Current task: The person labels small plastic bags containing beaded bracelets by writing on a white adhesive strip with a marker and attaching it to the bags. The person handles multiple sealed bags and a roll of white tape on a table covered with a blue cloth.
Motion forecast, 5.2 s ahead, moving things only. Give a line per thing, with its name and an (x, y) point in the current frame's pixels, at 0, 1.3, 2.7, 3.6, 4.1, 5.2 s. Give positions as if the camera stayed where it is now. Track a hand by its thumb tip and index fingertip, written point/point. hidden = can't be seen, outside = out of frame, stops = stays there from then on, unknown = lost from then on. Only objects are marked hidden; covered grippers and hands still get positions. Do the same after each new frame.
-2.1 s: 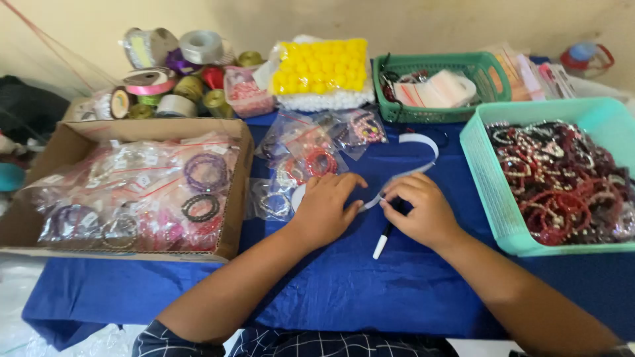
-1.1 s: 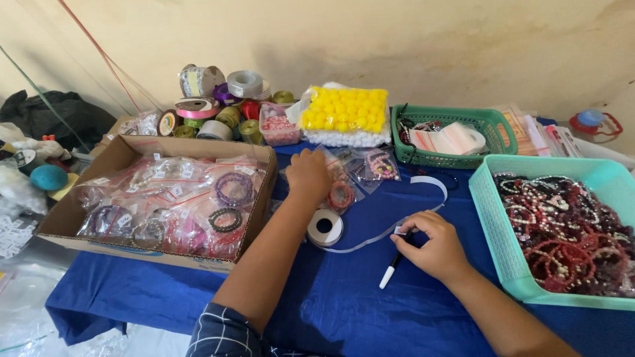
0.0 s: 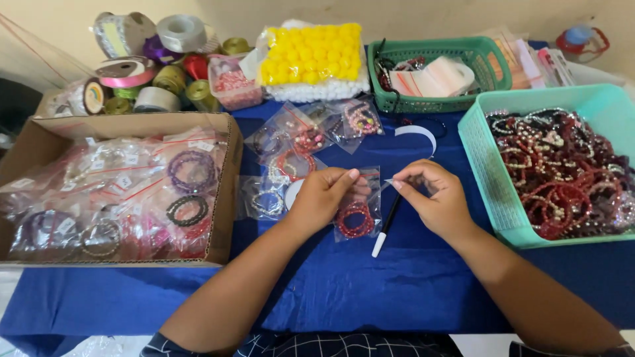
black marker with white cap: (387, 224) (387, 224) (387, 224) (387, 224) (387, 224) (404, 202)
bag with red bead bracelets: (356, 210) (366, 207) (332, 188) (181, 189) stops
small white label sticker: (391, 181) (379, 191) (350, 174) hidden hidden (173, 160)
left hand: (355, 174)/(367, 180) (368, 191)/(367, 167) (334, 194)/(327, 179) (165, 187)/(96, 154) (303, 206)/(301, 173) (357, 206)/(361, 200)
right hand: (397, 184)/(399, 182) (391, 191)/(397, 163) (402, 181)/(404, 163) (395, 186)/(396, 166) (409, 227)/(389, 216) (382, 207)/(383, 198)

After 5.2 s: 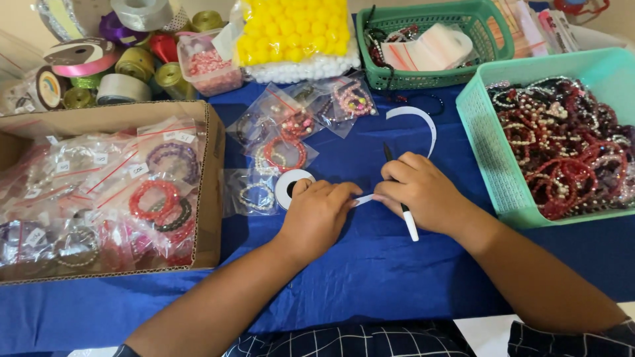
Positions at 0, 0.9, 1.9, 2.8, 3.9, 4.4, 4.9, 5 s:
black marker with white cap: (402, 196) (415, 179) (417, 181) (391, 214) stops
small white label sticker: hidden hidden hidden (359, 181) (369, 190) (388, 199) stops
left hand: (352, 204)/(355, 196) (353, 208)/(355, 201) (354, 208)/(355, 201) (343, 194)/(352, 173) (346, 202)/(369, 181) (348, 197)/(351, 169) (282, 109)/(271, 101) (277, 105)/(267, 95)
right hand: (378, 203)/(380, 193) (375, 191)/(383, 186) (377, 192)/(386, 187) (403, 187)/(396, 180) (372, 199)/(374, 190) (385, 204)/(397, 203) (387, 206)/(395, 198) (387, 207)/(390, 194)

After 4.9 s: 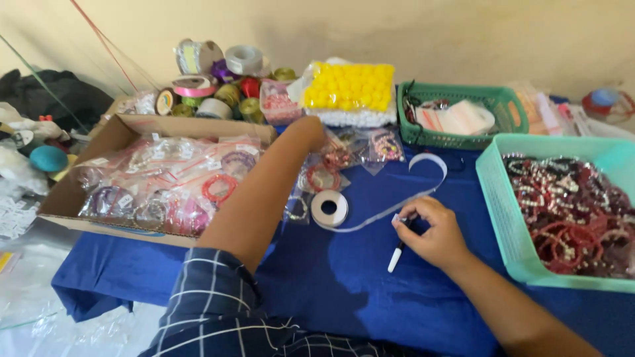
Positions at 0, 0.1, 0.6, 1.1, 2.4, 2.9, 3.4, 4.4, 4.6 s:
bag with purple bead bracelet: hidden hidden hidden (359, 181) (371, 223) (373, 224) (374, 223) (267, 159) (227, 164)
small white label sticker: (397, 218) (396, 219) (393, 216) (395, 207) (381, 208) (383, 212) (383, 212) (281, 139) (270, 139)
left hand: (322, 137)/(315, 130) (318, 133)/(312, 125) (313, 132)/(308, 121) (374, 175)/(363, 172) (375, 213)/(381, 212) (375, 212)/(378, 210) (375, 209)/(379, 209) (259, 176)/(244, 141) (215, 172)/(165, 136)
right hand: (396, 223)/(404, 217) (396, 224)/(401, 213) (397, 220)/(396, 210) (395, 209)/(399, 204) (386, 207)/(388, 201) (390, 213)/(400, 182) (394, 211)/(399, 186) (398, 211)/(401, 194) (394, 211)/(396, 196)

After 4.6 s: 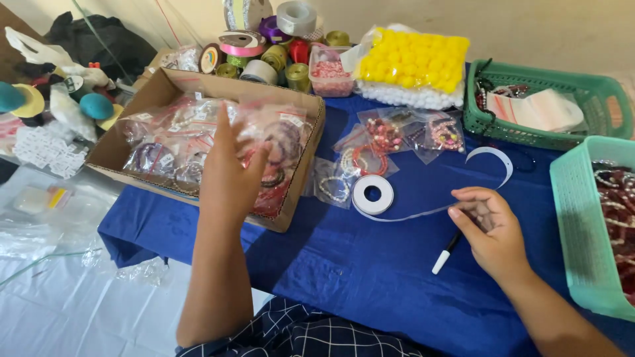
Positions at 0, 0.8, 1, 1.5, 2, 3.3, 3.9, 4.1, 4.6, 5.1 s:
black marker with white cap: (451, 244) (451, 244) (451, 244) (498, 232) (488, 221) (508, 208) (514, 205) (518, 204) (444, 239) (444, 239)
small white label sticker: (327, 116) (272, 110) stops
small white label sticker: hidden hidden hidden hidden hidden hidden (453, 212) (453, 211) (440, 201) (450, 208)
left hand: (268, 147)/(220, 102) (408, 230)/(423, 198) (409, 229)/(415, 210) (424, 216)/(422, 213) (434, 219)/(442, 212) (432, 222)/(435, 213) (433, 223)/(435, 213) (433, 221)/(434, 213) (428, 208)/(432, 200) (426, 223)/(446, 218)
right hand: (453, 213)/(459, 196) (470, 242)/(452, 228) (465, 241)/(457, 230) (460, 226)/(465, 208) (460, 219)/(467, 214) (461, 216)/(466, 214) (465, 211)/(470, 211) (466, 212)/(471, 213) (464, 229)/(454, 216) (442, 226)/(454, 215)

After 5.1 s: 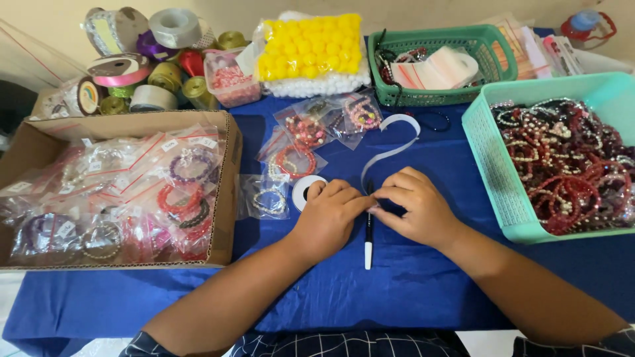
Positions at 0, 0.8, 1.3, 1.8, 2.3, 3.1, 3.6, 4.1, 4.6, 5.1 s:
bag with white bead bracelet: (266, 197) hidden hidden (346, 208) (364, 222) (369, 222) (369, 217) (355, 211) (185, 179) (200, 177)
small white label sticker: (375, 191) (394, 195) (391, 193) (393, 179) (364, 208) (370, 206) (371, 199) (364, 195) (284, 178) (197, 159)
left hand: (356, 214)/(372, 203) (274, 186)/(265, 176) (275, 185)/(274, 178) (336, 187)/(340, 173) (360, 208)/(359, 172) (362, 208)/(371, 198) (363, 207)/(369, 211) (340, 218)/(346, 209) (161, 200)/(121, 173) (279, 213)/(273, 183)
right hand: (371, 212)/(378, 198) (393, 200)/(403, 198) (381, 204)/(390, 195) (399, 185)/(399, 176) (369, 214)/(371, 205) (379, 201)/(388, 166) (384, 197)/(388, 166) (392, 190)/(396, 166) (383, 197)/(384, 177) (384, 222)/(365, 217)

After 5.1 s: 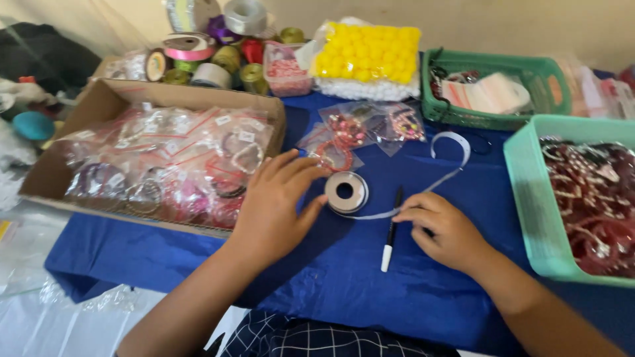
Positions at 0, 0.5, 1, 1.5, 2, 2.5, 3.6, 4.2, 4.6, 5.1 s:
black marker with white cap: (392, 230) (392, 230) (438, 230) (447, 212) (487, 208) (466, 201) (462, 204) (443, 239) (409, 239) (409, 239)
left hand: (321, 199)/(321, 168) (377, 225)/(384, 203) (379, 210)/(377, 202) (385, 208)/(400, 196) (388, 217)/(396, 207) (391, 217)/(396, 210) (393, 217)/(396, 210) (386, 211)/(392, 205) (383, 207)/(396, 197) (390, 213)/(402, 206)
right hand: (415, 229)/(398, 220) (412, 232)/(392, 218) (414, 222)/(411, 203) (421, 211)/(428, 205) (445, 187)/(439, 181) (423, 205)/(426, 203) (420, 211)/(430, 209) (427, 216)/(423, 205) (426, 219)/(418, 210) (397, 219)/(414, 207)

